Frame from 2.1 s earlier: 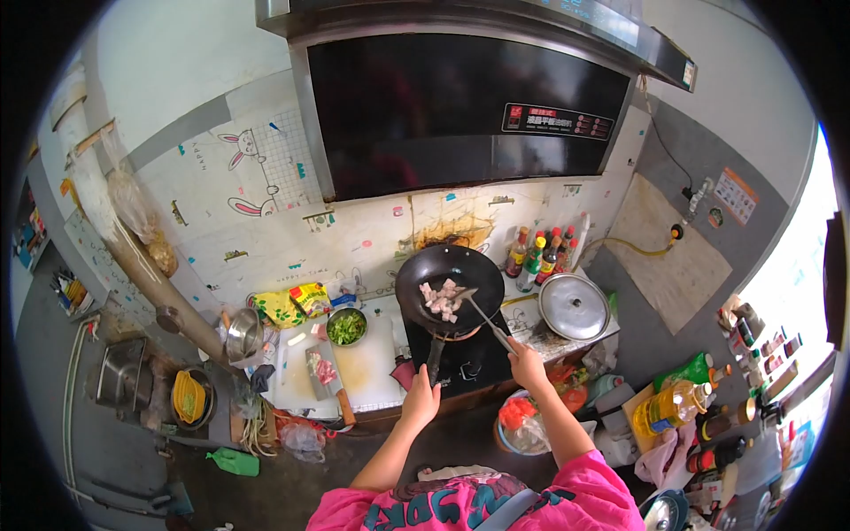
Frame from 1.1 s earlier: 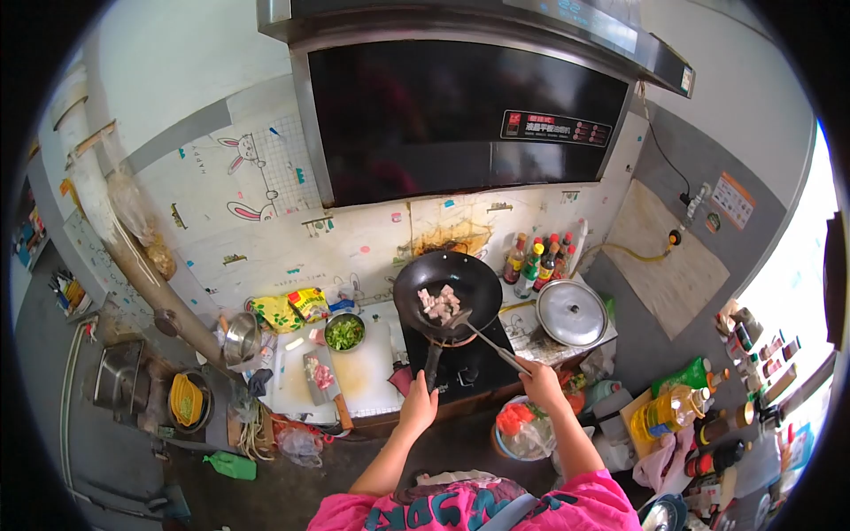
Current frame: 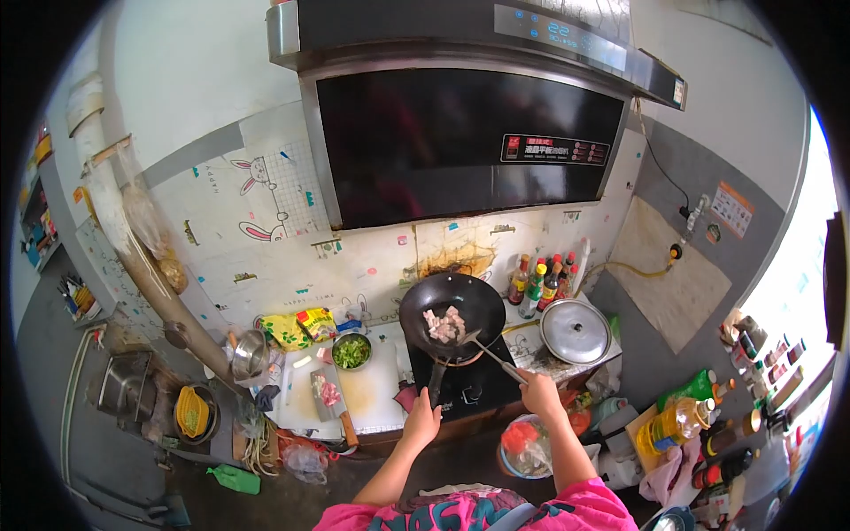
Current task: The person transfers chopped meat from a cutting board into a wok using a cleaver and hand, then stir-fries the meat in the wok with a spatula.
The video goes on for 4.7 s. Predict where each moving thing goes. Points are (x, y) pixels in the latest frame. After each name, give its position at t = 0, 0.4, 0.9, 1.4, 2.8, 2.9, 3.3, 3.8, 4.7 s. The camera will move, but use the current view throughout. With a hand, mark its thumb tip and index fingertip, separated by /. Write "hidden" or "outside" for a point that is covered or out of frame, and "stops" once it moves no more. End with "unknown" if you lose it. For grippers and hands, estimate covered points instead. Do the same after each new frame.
metal spatula: (494, 356) (489, 352) (471, 359) (481, 340) (495, 324) (488, 324) (496, 335) (498, 336) (497, 318)
right hand: (522, 386)/(519, 368) (516, 386)/(516, 370) (490, 390)/(490, 374) (501, 369)/(501, 354) (525, 348)/(520, 335) (516, 346)/(511, 332) (525, 359)/(520, 345) (522, 358)/(518, 343) (519, 347)/(517, 330)

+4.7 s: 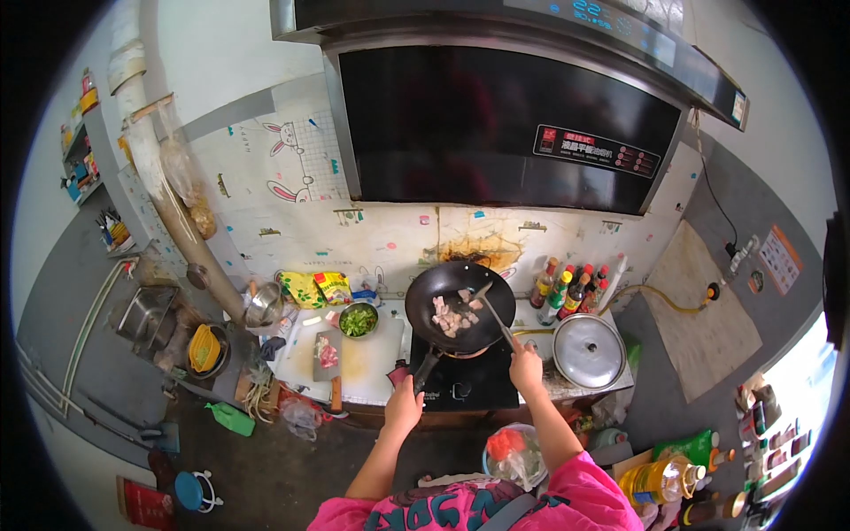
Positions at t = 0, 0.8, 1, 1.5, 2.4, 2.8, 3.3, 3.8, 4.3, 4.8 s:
metal spatula: (498, 320) (496, 313) (492, 318) (477, 327) (466, 329) (471, 321) (474, 324) (459, 336) (457, 333) (484, 323)
right hand: (514, 356)/(515, 337) (510, 341)/(508, 334) (507, 339)/(503, 333) (497, 352)/(494, 343) (481, 354)/(481, 344) (488, 347)/(480, 344) (491, 340)/(485, 345) (475, 365)/(472, 354) (463, 361)/(469, 348) (491, 350)/(496, 343)

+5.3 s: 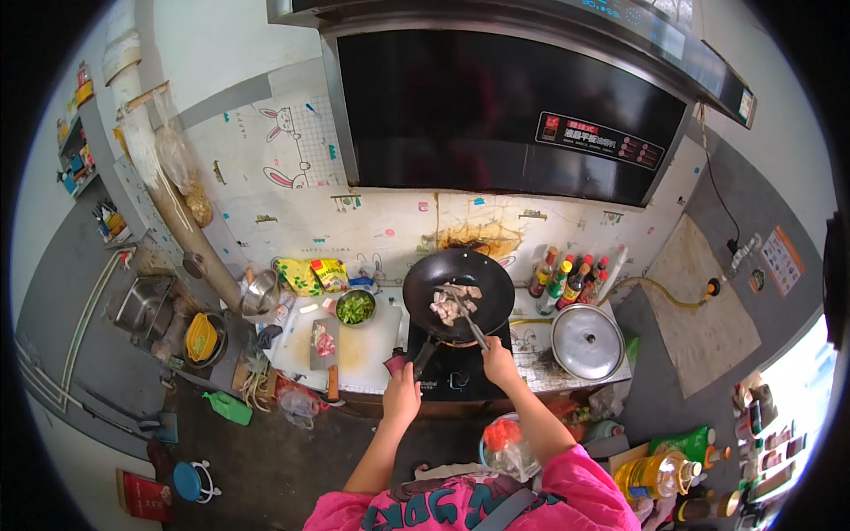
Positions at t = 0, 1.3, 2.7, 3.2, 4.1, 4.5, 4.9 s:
metal spatula: (469, 320) (484, 335) (473, 335) (486, 331) (476, 340) (476, 344) (477, 335)
right hand: (484, 350)/(488, 338) (504, 370)/(509, 356) (494, 369)/(495, 352) (509, 374)/(510, 356) (503, 380)/(503, 362) stops

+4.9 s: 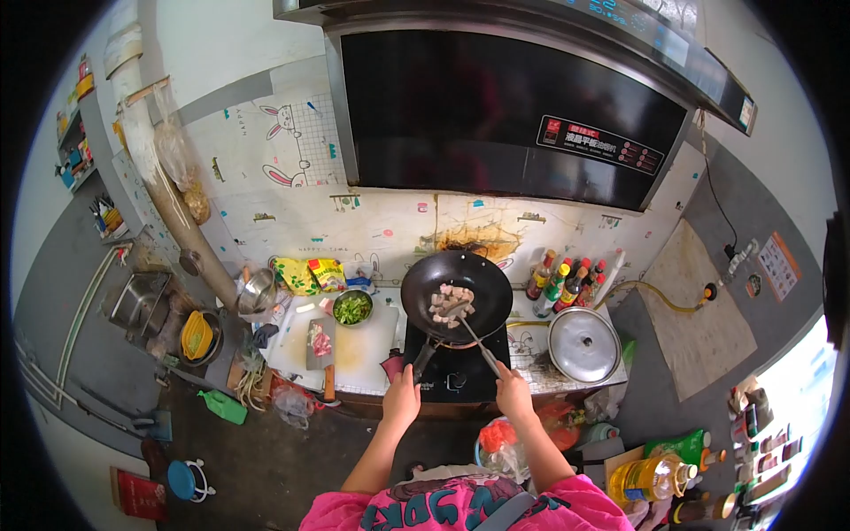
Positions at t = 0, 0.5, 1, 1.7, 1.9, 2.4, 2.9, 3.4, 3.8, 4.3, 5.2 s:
metal spatula: (475, 337) (480, 336) (471, 333) (485, 339) (484, 340) (472, 335) (480, 338) (478, 331) (495, 335) (491, 338) (504, 329)
right hand: (500, 381)/(500, 363) (508, 382)/(509, 363) (492, 373)/(493, 354) (509, 382)/(509, 363) (507, 383)/(508, 363) (495, 373)/(495, 356) (507, 378)/(507, 361) (496, 370)/(498, 350) (519, 373)/(520, 354) (517, 379)/(517, 360) (525, 373)/(526, 355)

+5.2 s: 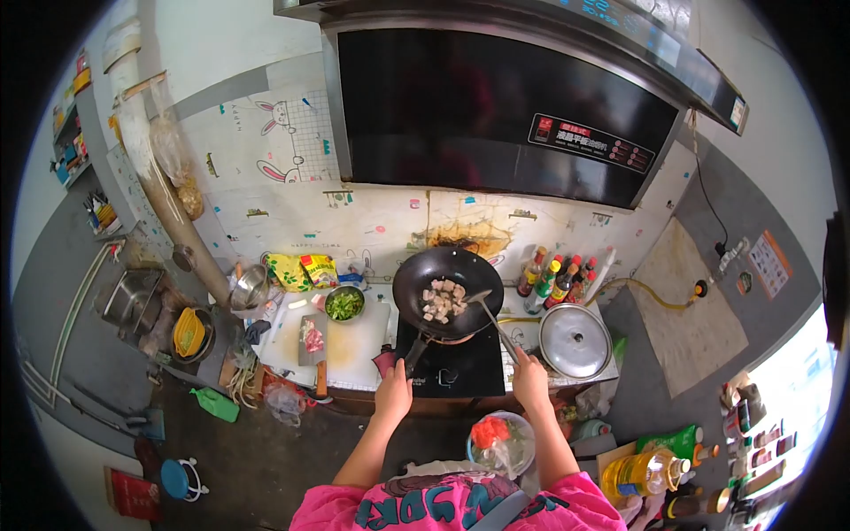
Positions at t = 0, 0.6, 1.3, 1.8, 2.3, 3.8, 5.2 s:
metal spatula: (495, 323) (494, 327) (495, 338) (487, 328) (481, 330) (472, 333) (481, 309)
right hand: (517, 367)/(518, 349) (518, 369)/(518, 350) (520, 380)/(520, 361) (509, 369)/(510, 352) (506, 374)/(506, 355) (502, 377)/(501, 358) (497, 344)/(500, 329)

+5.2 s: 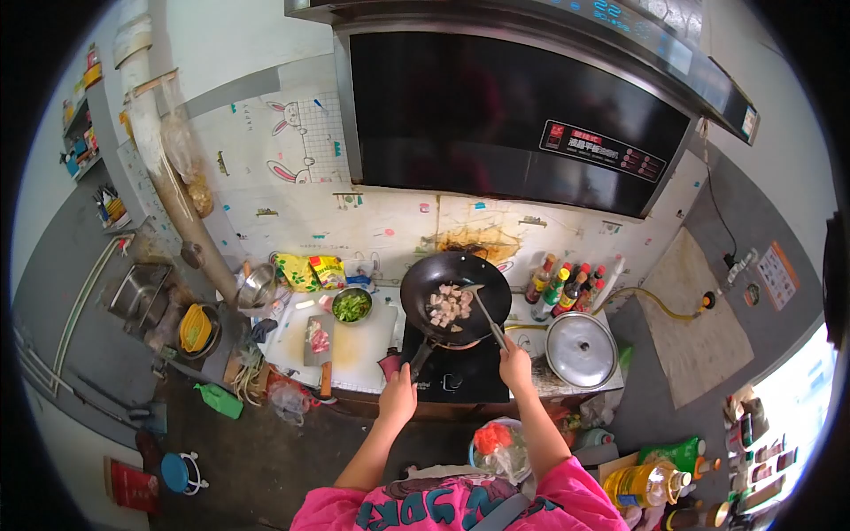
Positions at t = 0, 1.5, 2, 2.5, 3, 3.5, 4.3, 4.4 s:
metal spatula: (487, 316) (475, 314) (468, 311) (462, 318) (468, 317) (484, 326) (479, 331) (479, 331)
right hand: (503, 352)/(506, 336) (490, 337)/(489, 339) (489, 332)/(484, 336) (477, 350)/(481, 331) (486, 353)/(487, 333) (501, 362)/(503, 344) (502, 370)/(503, 351) (502, 373)/(502, 353)

